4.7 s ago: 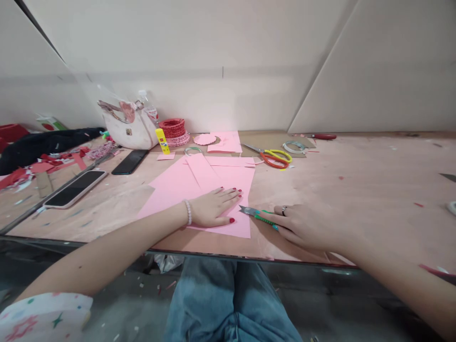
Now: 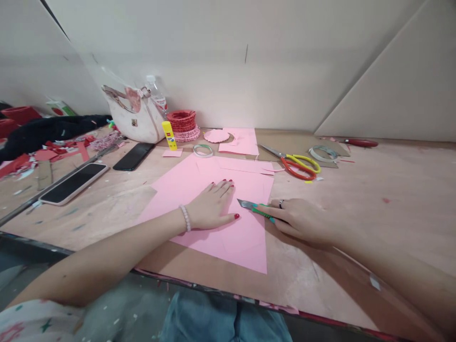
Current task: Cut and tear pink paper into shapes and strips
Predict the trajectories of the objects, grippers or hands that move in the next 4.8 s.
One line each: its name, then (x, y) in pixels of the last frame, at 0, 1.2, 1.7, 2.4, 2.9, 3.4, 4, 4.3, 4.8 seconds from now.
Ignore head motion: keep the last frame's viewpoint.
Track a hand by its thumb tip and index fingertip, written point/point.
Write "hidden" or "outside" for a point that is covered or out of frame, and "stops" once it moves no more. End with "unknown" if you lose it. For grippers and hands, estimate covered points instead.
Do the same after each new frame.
green utility knife: (261, 211) (262, 215) (261, 211) (258, 205) (256, 203) (254, 198) (250, 194) (248, 190) (244, 185)
left hand: (240, 217)/(235, 186) (241, 221)/(236, 189) (240, 220)/(235, 189) (240, 221)/(233, 187) (238, 214)/(229, 180) (238, 214)/(228, 179) (233, 196)/(225, 171) stops
right hand: (276, 217)/(252, 205) (280, 222)/(252, 210) (278, 217)/(254, 206) (271, 210)/(248, 200) (269, 210)/(248, 198) (265, 204)/(249, 194) (260, 200)/(244, 190) (257, 195)/(239, 185) (254, 190)/(239, 181)

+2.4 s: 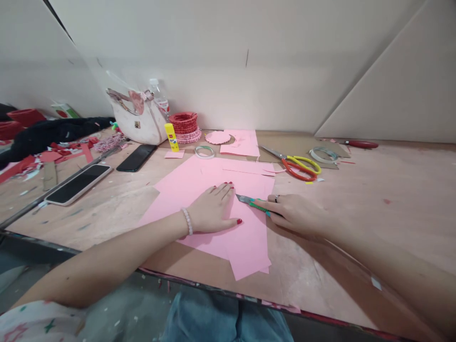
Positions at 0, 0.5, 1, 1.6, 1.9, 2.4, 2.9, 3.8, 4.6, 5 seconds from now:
green utility knife: (259, 205) (256, 202) (252, 197) (248, 192) (246, 187) (243, 182) (241, 177) (244, 174) (243, 172) (240, 170)
left hand: (242, 222)/(234, 188) (240, 214)/(230, 181) (240, 214)/(229, 180) (234, 197)/(226, 172) (234, 199)/(226, 171) (234, 199)/(226, 170) (233, 199)/(222, 169) (233, 197)/(221, 169) unknown
right hand: (272, 210)/(249, 200) (270, 210)/(249, 198) (266, 205)/(250, 194) (261, 200)/(245, 191) (258, 195)/(240, 186) (255, 191)/(239, 182) (250, 186)/(234, 177) (247, 183)/(231, 173) (242, 178)/(227, 170) (241, 177)/(226, 169)

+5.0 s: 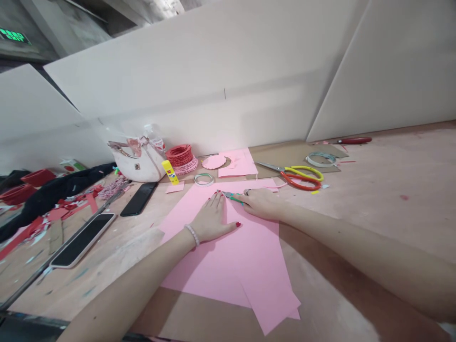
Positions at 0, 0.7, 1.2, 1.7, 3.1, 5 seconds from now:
green utility knife: (240, 199) (239, 199) (271, 193) hidden (351, 206) (351, 206)
left hand: (241, 225)/(223, 195) (240, 225)/(224, 195) (240, 224)/(230, 199) (233, 225)/(232, 204) (221, 213)/(208, 216) (200, 192)/(204, 191)
right hand: (244, 201)/(228, 194) (244, 201)/(229, 192) (281, 200)/(264, 189) unknown

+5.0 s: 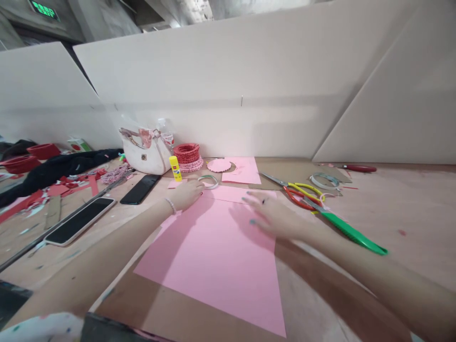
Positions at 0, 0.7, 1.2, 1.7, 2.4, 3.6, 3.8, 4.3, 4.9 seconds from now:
large pink paper sheet: (219, 256) (236, 263) (267, 271) (309, 282) stops
small pink paper rectangle: (175, 184) (179, 185) (178, 186) (244, 284) (243, 290) (242, 291) (242, 291) (242, 291) (241, 306)
left hand: (202, 192)/(206, 192) (189, 193)/(187, 185) (175, 190)/(172, 190) (232, 285)/(236, 281) (237, 310)/(239, 298) (238, 310)/(240, 298) (238, 310)/(240, 298) (238, 309)/(240, 299) (220, 301)/(220, 302)
right hand: (254, 221)/(243, 199) outside/(265, 286) unknown

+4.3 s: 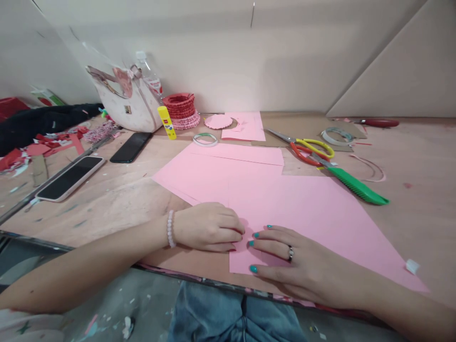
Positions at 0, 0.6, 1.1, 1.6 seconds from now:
small pink paper rectangle: (242, 236) (239, 248) stops
left hand: (237, 249)/(239, 242) (220, 243)/(220, 244) (225, 254)/(231, 236) (233, 259)/(234, 236)
right hand: (274, 276)/(258, 273) (273, 279)/(267, 278) (274, 284)/(260, 275) (275, 286)/(264, 279)

